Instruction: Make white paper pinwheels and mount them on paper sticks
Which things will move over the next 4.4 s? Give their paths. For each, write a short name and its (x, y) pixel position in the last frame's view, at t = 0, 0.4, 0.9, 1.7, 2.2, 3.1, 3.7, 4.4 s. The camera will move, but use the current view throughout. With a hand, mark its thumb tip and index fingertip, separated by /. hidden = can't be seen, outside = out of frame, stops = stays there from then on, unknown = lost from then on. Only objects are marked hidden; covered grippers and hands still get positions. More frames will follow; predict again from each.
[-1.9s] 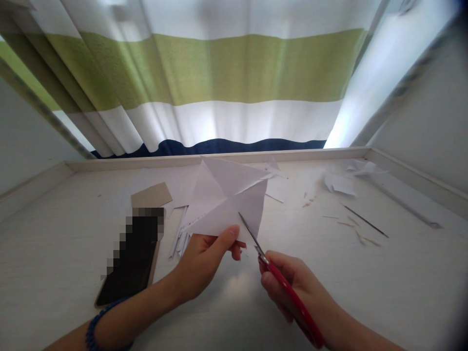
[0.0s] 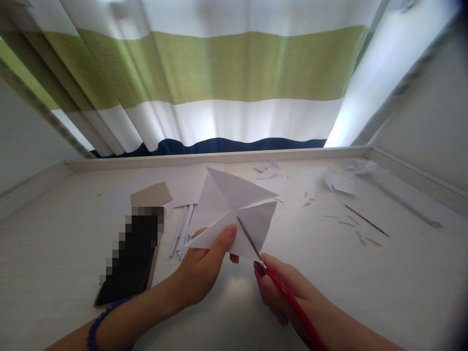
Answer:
white paper square with diagonal cuts (pinwheel): (233, 211) (233, 210) (233, 209) (234, 208) (234, 209) (221, 197) (222, 205) (227, 234)
red-handled scissors: (276, 279) (276, 279) (276, 280) (275, 279) (275, 278) (284, 266) (279, 230) (279, 226)
left hand: (233, 228)/(235, 259) (232, 227)/(234, 259) (231, 227)/(235, 259) (231, 227)/(235, 258) (230, 227)/(234, 259) (219, 210)/(227, 237) (236, 224)/(244, 228) (246, 294)/(260, 257)
right hand: (254, 277)/(256, 294) (254, 277)/(263, 296) (253, 278)/(264, 296) (254, 279)/(267, 296) (253, 279)/(265, 296) (266, 271)/(283, 278) (282, 234)/(278, 224) (256, 281)/(234, 266)

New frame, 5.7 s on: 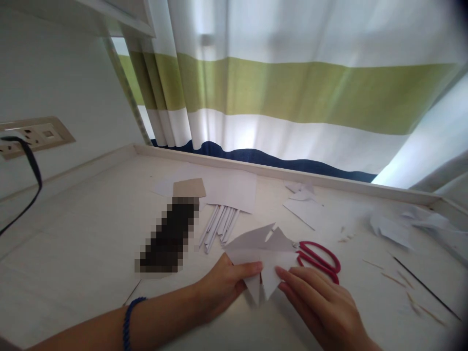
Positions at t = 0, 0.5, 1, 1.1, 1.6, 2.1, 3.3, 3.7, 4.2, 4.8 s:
white paper square with diagonal cuts (pinwheel): (263, 257) (265, 256) (268, 262) (270, 263) (275, 280) (276, 275) stops
left hand: (265, 268)/(269, 247) (274, 278)/(278, 260) (270, 269)/(270, 257) (270, 272)/(270, 253) (267, 292)/(274, 265) (274, 282)/(271, 251) (276, 279)/(283, 268) (273, 276)/(280, 269) (279, 288)/(283, 267) (270, 271)/(276, 262)
right hand: (289, 289)/(279, 272) (282, 275)/(283, 279) (280, 276)/(298, 257) (280, 280)/(296, 249) (277, 301)/(272, 269) (278, 290)/(274, 263) (279, 282)/(271, 259) (283, 273)/(276, 253) (281, 279)/(272, 263) (304, 255)/(291, 248)

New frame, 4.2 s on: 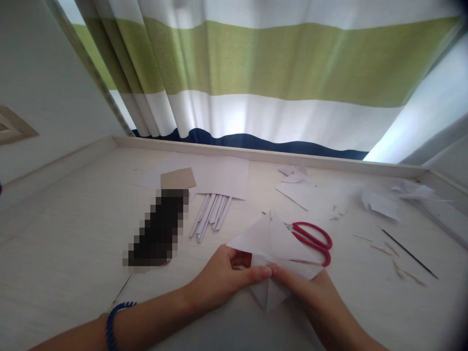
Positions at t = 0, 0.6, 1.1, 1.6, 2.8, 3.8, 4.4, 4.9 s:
white paper square with diagonal cuts (pinwheel): (271, 256) (270, 256) (271, 269) (270, 274) (260, 249) stops
left hand: (270, 272)/(275, 251) (261, 257)/(268, 246) (268, 271)/(272, 261) (271, 273)/(278, 260) (257, 247)/(264, 243) (262, 253)/(268, 245) (264, 258)/(270, 250) (262, 253)/(265, 257)
right hand: (272, 262)/(264, 247) (295, 237)/(283, 231) (270, 274)/(265, 256) (269, 272)/(264, 267) (268, 278)/(266, 278) (267, 273)/(269, 278) (266, 271)/(270, 280) (269, 273)/(263, 263)

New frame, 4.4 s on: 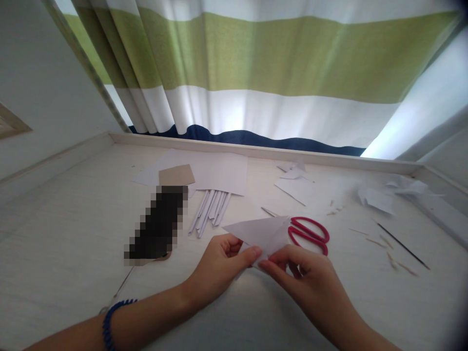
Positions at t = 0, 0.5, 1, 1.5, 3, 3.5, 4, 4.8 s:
white paper square with diagonal cuts (pinwheel): (261, 245) (261, 245) (257, 244) (257, 243) (257, 242) (258, 242) (258, 245) (254, 237)
left hand: (263, 250)/(269, 243) (262, 246)/(264, 250) (257, 242)/(259, 250) (259, 244)/(260, 251) (256, 240)/(256, 252) (257, 245)/(258, 251) (255, 242)/(259, 245) (253, 236)/(255, 241)
right hand: (265, 263)/(269, 272) (268, 265)/(262, 255) (265, 273)/(259, 256) (274, 288)/(257, 271) (269, 281)/(257, 269) (269, 280)/(257, 265) (315, 274)/(294, 261) (249, 275)/(246, 274)

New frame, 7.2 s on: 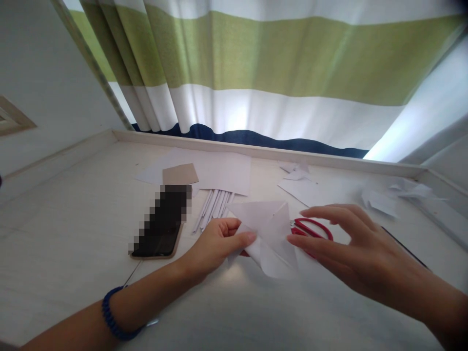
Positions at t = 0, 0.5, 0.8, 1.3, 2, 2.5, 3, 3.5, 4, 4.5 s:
white paper square with diagonal cuts (pinwheel): (262, 237) (266, 242) (265, 243) (266, 251) (266, 251) (267, 252) (269, 254) stops
left hand: (259, 236)/(264, 233) (263, 243)/(268, 237) (263, 244)/(269, 238) (270, 252)/(275, 247) (270, 253)/(274, 250) (270, 254)/(274, 253) (270, 255)/(273, 258) (268, 253)/(275, 250) (269, 253)/(276, 249) (270, 254)/(276, 255)
right hand: (316, 245)/(288, 241) (302, 263)/(287, 261) (281, 256)/(273, 251) (270, 254)/(265, 250) (271, 251)/(277, 253) (270, 253)/(278, 254) (273, 252)/(287, 241) (275, 252)/(282, 237) (289, 243)/(292, 237) (290, 257)/(280, 247)

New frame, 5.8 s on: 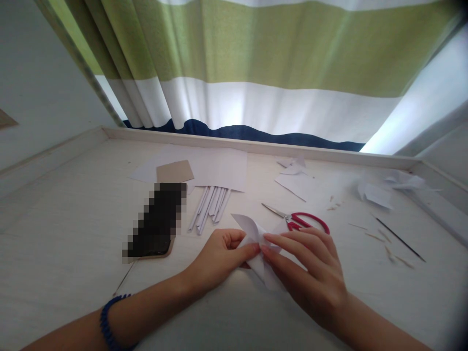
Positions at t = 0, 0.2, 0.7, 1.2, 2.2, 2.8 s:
white paper square with diagonal cuts (pinwheel): (261, 246) (260, 245) (258, 239) (259, 239) (259, 237) (255, 238)
left hand: (265, 245)/(268, 250) (265, 246)/(266, 253) (261, 242)/(265, 246) (260, 244)/(263, 247) (259, 240)/(262, 246) (257, 239)/(258, 244)
right hand: (278, 259)/(265, 252) (276, 257)/(263, 250) (271, 266)/(261, 243) (271, 266)/(262, 240) (268, 258)/(260, 238) (277, 253)/(258, 237)

